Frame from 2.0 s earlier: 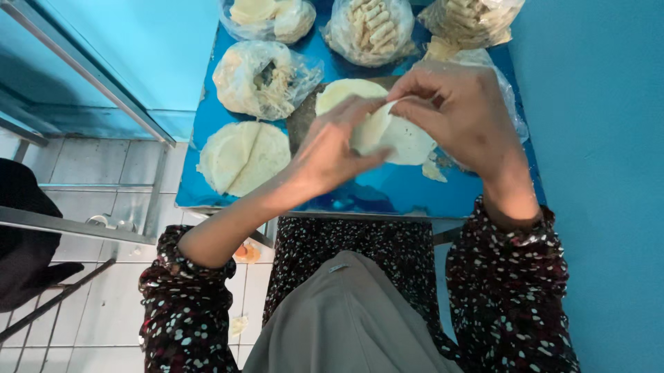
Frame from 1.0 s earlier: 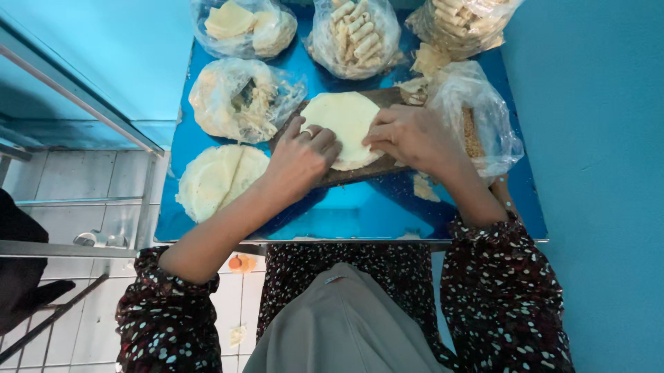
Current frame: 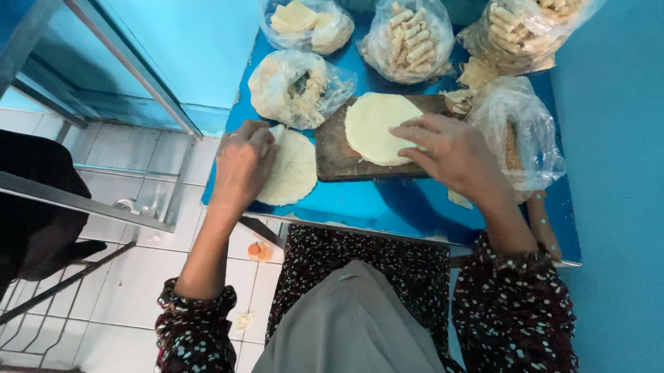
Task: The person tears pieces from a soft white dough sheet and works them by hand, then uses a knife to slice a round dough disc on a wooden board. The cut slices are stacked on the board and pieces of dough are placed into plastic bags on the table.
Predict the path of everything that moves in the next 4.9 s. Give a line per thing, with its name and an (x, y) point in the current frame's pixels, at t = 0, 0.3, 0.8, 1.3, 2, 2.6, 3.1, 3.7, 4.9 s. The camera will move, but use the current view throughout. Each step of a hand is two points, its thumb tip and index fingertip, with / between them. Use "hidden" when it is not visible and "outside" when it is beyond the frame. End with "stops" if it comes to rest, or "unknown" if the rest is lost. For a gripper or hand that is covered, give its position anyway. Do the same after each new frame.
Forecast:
round white dough sheet: (272, 140) (307, 157) (353, 181) (400, 99) (393, 122) (383, 122) (387, 133) stops
round white dough sheet: (287, 171) (287, 171) (287, 171) (287, 171) (287, 171) (287, 171) (276, 149) (359, 195) (365, 219)
left hand: (276, 147)/(268, 141) (284, 153)/(281, 143) (317, 171)/(308, 148) (362, 77)/(355, 47) (366, 107)/(369, 79) (351, 112)/(351, 89) (282, 171)/(277, 162) (294, 185)/(341, 172) (310, 232)/(339, 202)
right hand: (404, 155)/(394, 131) (369, 187)/(365, 140) (390, 166)/(389, 131) (428, 75)/(440, 32) (410, 102)/(415, 70) (399, 138)/(395, 128) (369, 202)/(366, 191) (394, 200)/(409, 165) (391, 236)/(398, 225)

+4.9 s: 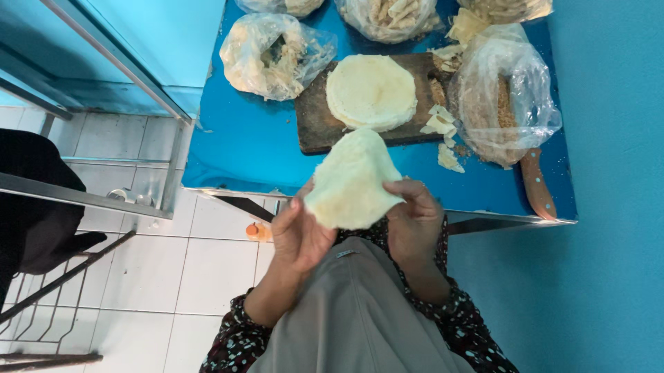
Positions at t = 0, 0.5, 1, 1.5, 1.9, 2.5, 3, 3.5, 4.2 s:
round white dough sheet: (354, 182) (331, 175) (338, 171) (337, 185) (345, 189) (349, 192) stops
left hand: (298, 201)/(326, 169) (313, 186)/(321, 165) (340, 207)/(339, 173) (324, 204)/(332, 198) (338, 206)/(339, 200) (347, 209)/(345, 204) stops
right hand: (382, 200)/(389, 188) (360, 202)/(361, 185) (364, 190)/(364, 180) (340, 221)/(347, 199) (356, 208)/(358, 203) (359, 214)/(363, 203) (369, 213)/(366, 207) (361, 215)/(361, 211) (373, 206)/(370, 202)

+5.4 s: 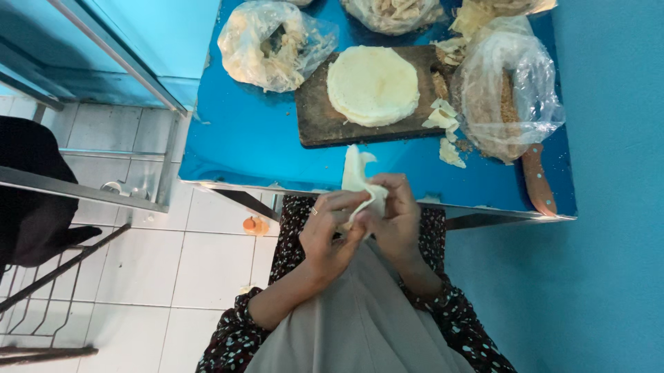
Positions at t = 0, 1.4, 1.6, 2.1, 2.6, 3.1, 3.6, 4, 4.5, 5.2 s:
round white dough sheet: (362, 186) (336, 172) (342, 172) (289, 144) (269, 130) (269, 138) stops
round white dough sheet: hidden (376, 161) (373, 161) (365, 142) (447, 134) (308, 177) (303, 171) (315, 163) (326, 165) (309, 154)
left hand: (361, 218)/(347, 216) (326, 160)/(319, 159) (339, 172)/(329, 172) (249, 150)/(252, 144) (244, 108)/(236, 101) (257, 135)/(338, 114) (219, 150)/(310, 124) (297, 174)/(321, 136) (299, 173)/(317, 166) (302, 194)/(323, 167)
right hand: (364, 210)/(378, 186) (392, 144)/(390, 142) (391, 154)/(381, 139) (407, 136)/(398, 113) (487, 115)/(478, 99) (305, 231)/(301, 197) (328, 140)/(324, 99) (340, 139)/(338, 104) (336, 132)/(348, 94) (324, 177)/(337, 178)

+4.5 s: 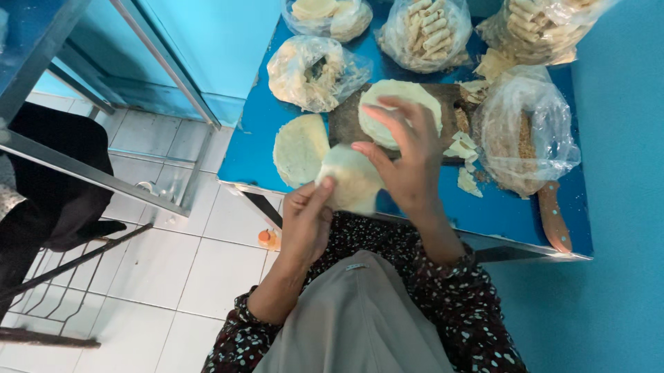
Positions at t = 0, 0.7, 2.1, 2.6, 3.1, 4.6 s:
round white dough sheet: (351, 179) (338, 166) (349, 172) (356, 183) (352, 178) (361, 205)
left hand: (326, 183)/(342, 179) (326, 202)/(348, 180) (339, 207)/(355, 194) (361, 207)/(345, 186) (360, 201)/(354, 195) (360, 195)/(354, 185)
right hand: (364, 150)/(379, 118) (348, 188)/(360, 189) (351, 211)/(378, 182) (363, 190)/(383, 181) (392, 195)/(398, 168) (379, 195)/(390, 194)

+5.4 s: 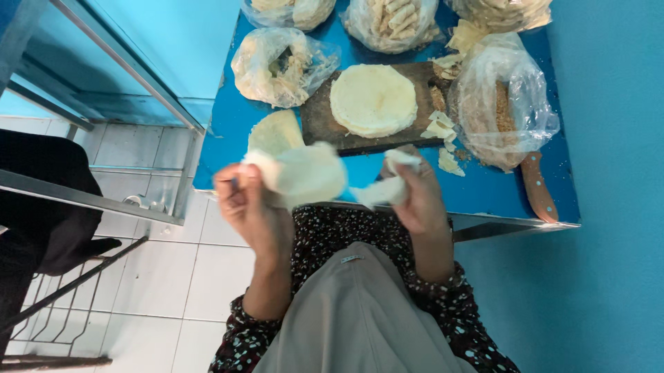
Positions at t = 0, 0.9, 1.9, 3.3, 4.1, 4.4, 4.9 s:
round white dough sheet: (299, 174) (277, 127) (276, 124) (312, 106) (312, 131) stops
round white dough sheet: (386, 182) (405, 54) (374, 97) (378, 99) (375, 93) stops
left hand: (249, 171)/(246, 170) (251, 99)/(247, 98) (252, 98)/(246, 94) (301, 80)/(300, 74) (378, 134)/(390, 113) (377, 137)/(387, 120) (379, 138)/(388, 121)
right hand: (398, 166)/(399, 157) (416, 51)/(420, 41) (389, 79)/(382, 67) (397, 79)/(376, 66) (398, 76)/(392, 69) (396, 68)/(397, 55) (395, 61)/(397, 40)

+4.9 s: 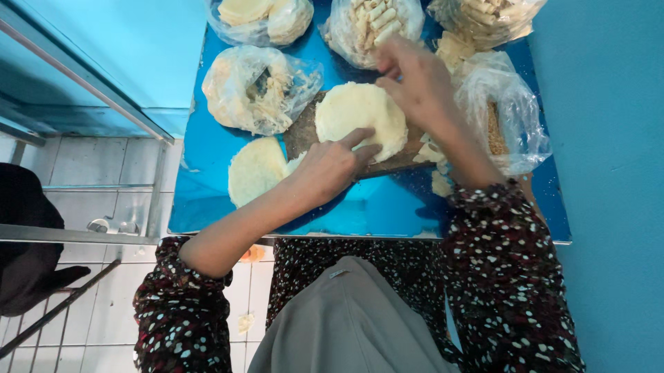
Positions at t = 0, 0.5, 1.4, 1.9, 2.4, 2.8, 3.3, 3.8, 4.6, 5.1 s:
round white dough sheet: (256, 170) (256, 170) (256, 170) (256, 170) (256, 170) (256, 170) (256, 170) (256, 170) (291, 220) (389, 217)
round white dough sheet: (295, 164) (294, 164) (317, 158) (333, 155) (353, 101) (365, 118) (362, 121) stops
round white dough sheet: (361, 120) (360, 121) (361, 122) (371, 146) (371, 146) hidden hidden hidden hidden hidden
left hand: (366, 168)/(374, 150) (365, 163)/(370, 150) (366, 163)/(368, 153) (336, 123)/(351, 111) (320, 108)/(339, 80) (330, 96)/(342, 72) (343, 85)/(350, 69) (313, 114)/(305, 93) (283, 210)/(270, 207) (345, 219)/(333, 187)
right hand: (379, 86)/(381, 66) (398, 122)/(403, 117) (398, 115)/(401, 107) (360, 132)/(347, 95) (375, 101)/(369, 78) (391, 89)/(387, 64) (375, 90)/(377, 69) (373, 87)/(377, 69) (379, 229)/(382, 201) (417, 227)/(442, 197)

